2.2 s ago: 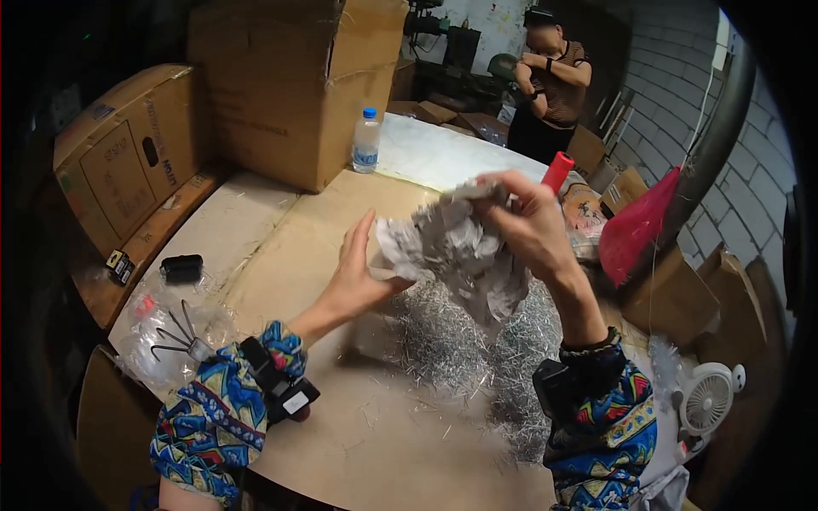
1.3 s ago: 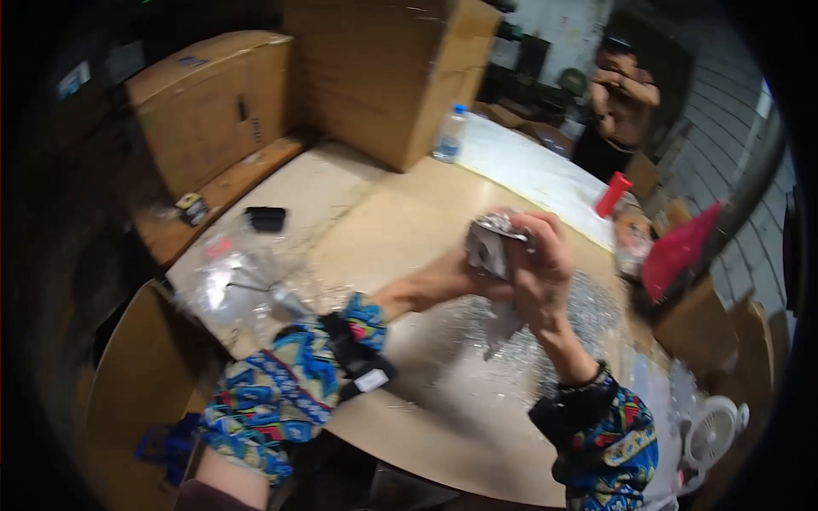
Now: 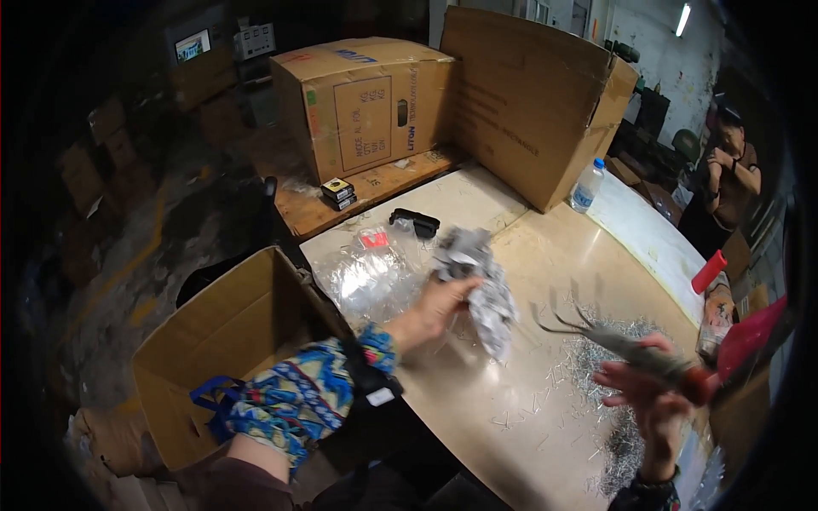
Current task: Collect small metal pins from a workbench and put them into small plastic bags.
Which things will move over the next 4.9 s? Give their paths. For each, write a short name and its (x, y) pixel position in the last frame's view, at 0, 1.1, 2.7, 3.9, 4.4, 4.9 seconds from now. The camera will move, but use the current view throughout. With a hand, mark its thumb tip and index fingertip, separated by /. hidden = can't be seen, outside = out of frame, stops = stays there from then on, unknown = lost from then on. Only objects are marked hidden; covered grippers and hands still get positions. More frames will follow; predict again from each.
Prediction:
crumpled paper: (477, 281) (585, 334) (611, 278) (562, 317) (552, 320) (532, 312)
hand rake with red-tipped handle: (626, 349) (776, 354) (691, 308) (729, 364) (680, 413) (703, 380)
tangled clump of metal pins: (613, 377) (700, 336) (583, 361) (630, 345) (607, 366) (602, 349)
left hand: (483, 278)/(478, 266) (588, 335)/(591, 311) (590, 289)/(583, 237) (550, 332)/(567, 295) (545, 381)/(570, 324) (528, 332)/(546, 294)

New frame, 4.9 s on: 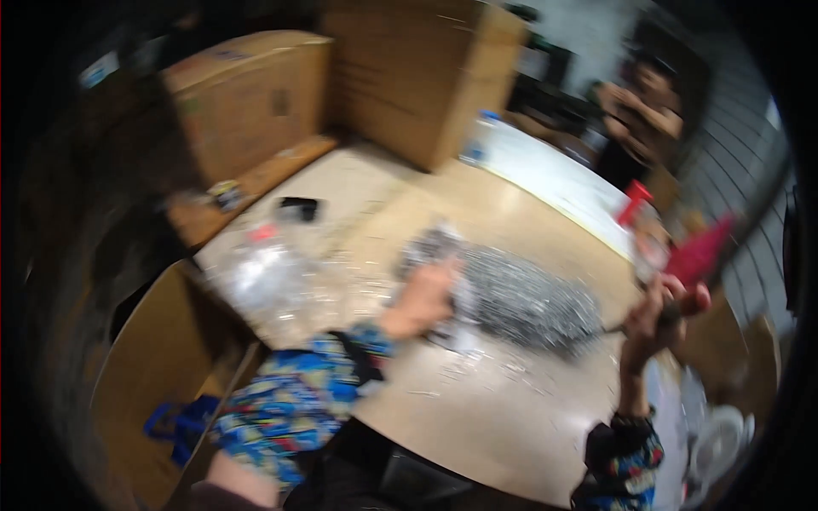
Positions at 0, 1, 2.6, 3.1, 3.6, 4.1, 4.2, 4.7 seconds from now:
crumpled paper: (441, 275) (485, 119) (528, 129) (492, 148) (475, 216) stops
hand rake with red-tipped handle: (645, 319) (707, 314) (727, 231) (688, 226) (625, 295) (615, 318) stops
tangled clump of metal pins: (527, 300) (622, 180) (612, 189) (565, 214) (559, 247) stops
left hand: (442, 296)/(452, 254) (452, 102)/(464, 94) (506, 118)/(494, 88) (489, 153)/(471, 120) (451, 237)/(445, 195) (440, 341)/(450, 314) (434, 344)/(449, 316) (382, 363)/(377, 323)
right hand: (659, 281)/(660, 281) (752, 290)/(746, 296) (781, 204)/(783, 203) (717, 196)/(722, 195) (638, 302)/(633, 306) (520, 369)/(524, 346) (520, 375)/(527, 349) (572, 424)/(589, 407)

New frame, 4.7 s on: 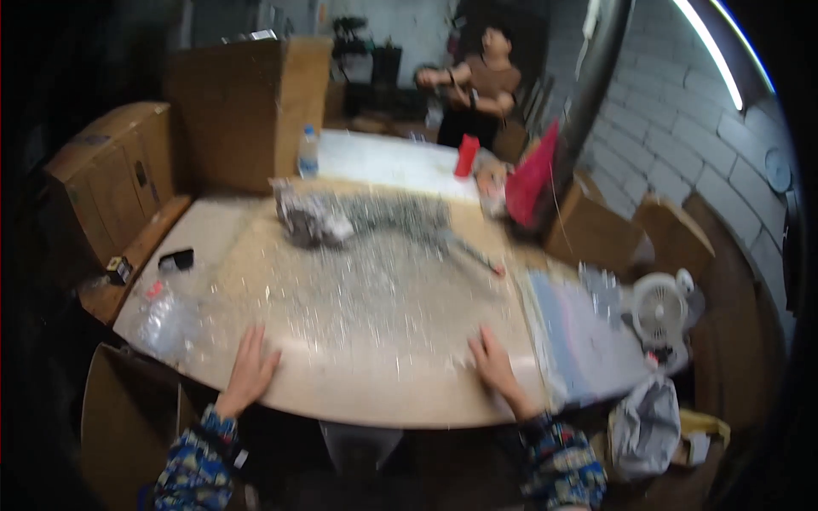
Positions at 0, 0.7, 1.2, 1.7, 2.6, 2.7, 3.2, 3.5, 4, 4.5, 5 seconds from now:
small clear plastic bag: hidden hidden hidden hidden (210, 328) (213, 331) (290, 389) (350, 421) (342, 437) (345, 477) (362, 508)
left hand: (276, 356)/(259, 326) (257, 359)/(249, 349) (277, 360)/(272, 348) (194, 346)/(185, 326) (187, 353)/(167, 326) (190, 354)/(171, 328) (280, 385)/(279, 376) (334, 413)/(337, 407) (323, 428)/(330, 430) (336, 457)/(343, 471) (354, 504)/(358, 499)
right hand: (470, 345)/(480, 326) (428, 362)/(430, 345) (331, 412)/(315, 387) (209, 360)/(200, 351) (230, 328)/(225, 323) (231, 326)/(228, 320) (301, 377)/(300, 377) (355, 415)/(353, 397) (350, 414)/(352, 419) (374, 469)/(352, 457) (373, 501)/(370, 496)

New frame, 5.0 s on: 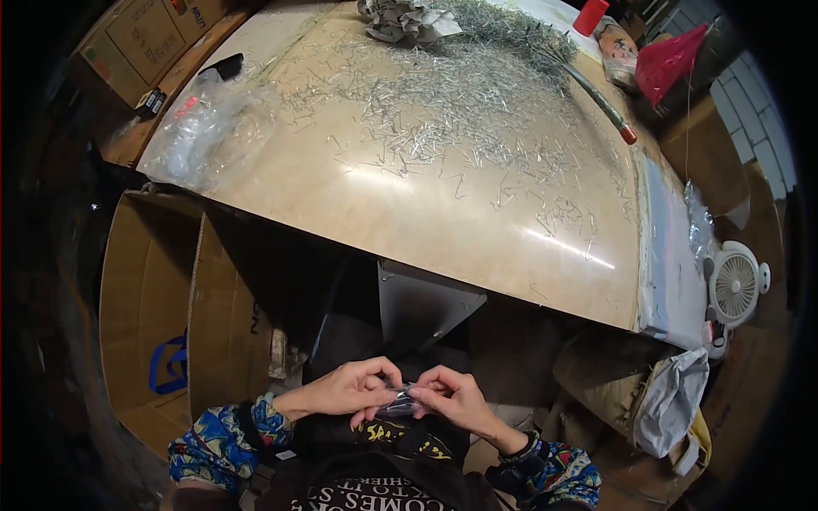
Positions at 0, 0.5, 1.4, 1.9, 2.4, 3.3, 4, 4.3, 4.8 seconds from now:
small clear plastic bag: (400, 401) (395, 369) (400, 343) (406, 347) (411, 356) (398, 350) (405, 357) (392, 366) (404, 337)
left hand: (393, 396)/(399, 388) (373, 368)/(374, 361) (379, 335)/(379, 323) (381, 331)/(392, 331) (393, 347)/(412, 333) (401, 365)/(412, 348) (400, 370)/(412, 361) (386, 384)/(408, 366) (404, 354)/(422, 338)
right hand: (416, 393)/(414, 384) (418, 379)/(416, 375) (457, 290)/(452, 267) (469, 200)/(476, 177) (467, 183)/(466, 160) (420, 358)/(412, 338) (425, 338)/(423, 320) (431, 361)/(428, 331) (434, 361)/(435, 335)

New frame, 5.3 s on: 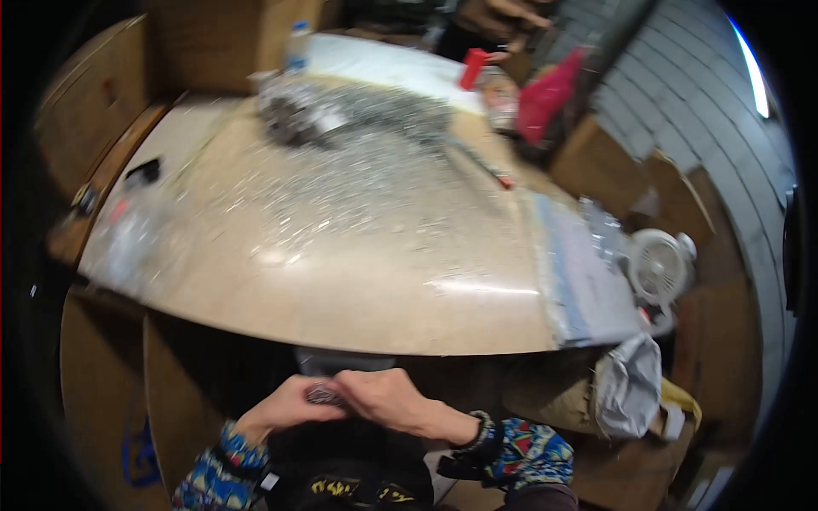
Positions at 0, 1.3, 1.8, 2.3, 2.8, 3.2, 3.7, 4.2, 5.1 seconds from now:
small clear plastic bag: (326, 396) hidden hidden hidden hidden hidden hidden (546, 283) (536, 287)
left hand: (339, 416)/(349, 395) (316, 316)/(318, 296) (315, 317)/(322, 298) (322, 317)/(329, 299) (328, 323)/(334, 304) (328, 328)/(331, 306) (331, 315)/(333, 296) (323, 301)/(326, 287) (255, 298)/(257, 286)
right hand: (342, 395)/(345, 383) (558, 249)/(560, 248) (533, 205)/(533, 205) (529, 177)/(533, 183) (514, 158)/(517, 165) (520, 207)/(526, 213) (487, 234)/(492, 239) (528, 298)/(556, 287) (547, 290)/(559, 292)

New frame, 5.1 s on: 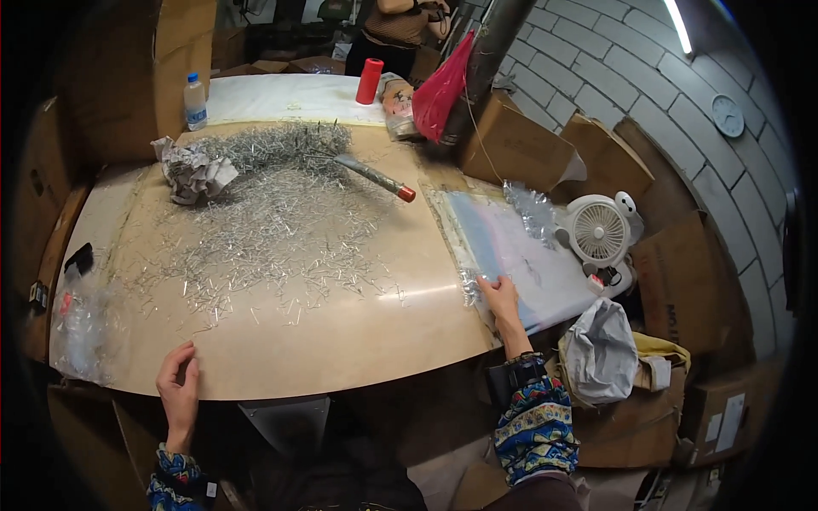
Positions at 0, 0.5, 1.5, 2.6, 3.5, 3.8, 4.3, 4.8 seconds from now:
clear pack of bags with red label: (80, 330) (80, 330) (80, 330) (77, 336) (72, 342) (80, 340) (65, 347) (66, 350)
small clear plastic bag: hidden hidden hidden hidden hidden hidden (94, 349) (215, 385)
left hand: (193, 364)/(193, 353) (195, 365)/(194, 355) (110, 349)/(93, 328) (97, 340)/(96, 330) (101, 343)/(101, 342) (115, 357)/(107, 352) (92, 349)/(88, 342) (191, 365)/(209, 369)
right hand: (483, 285)/(497, 283) (468, 281)/(471, 283) (252, 405)/(223, 381) (261, 410)/(239, 389) (184, 361)/(175, 315) (203, 375)/(188, 339) (226, 389)/(208, 360) (229, 377)/(228, 358)

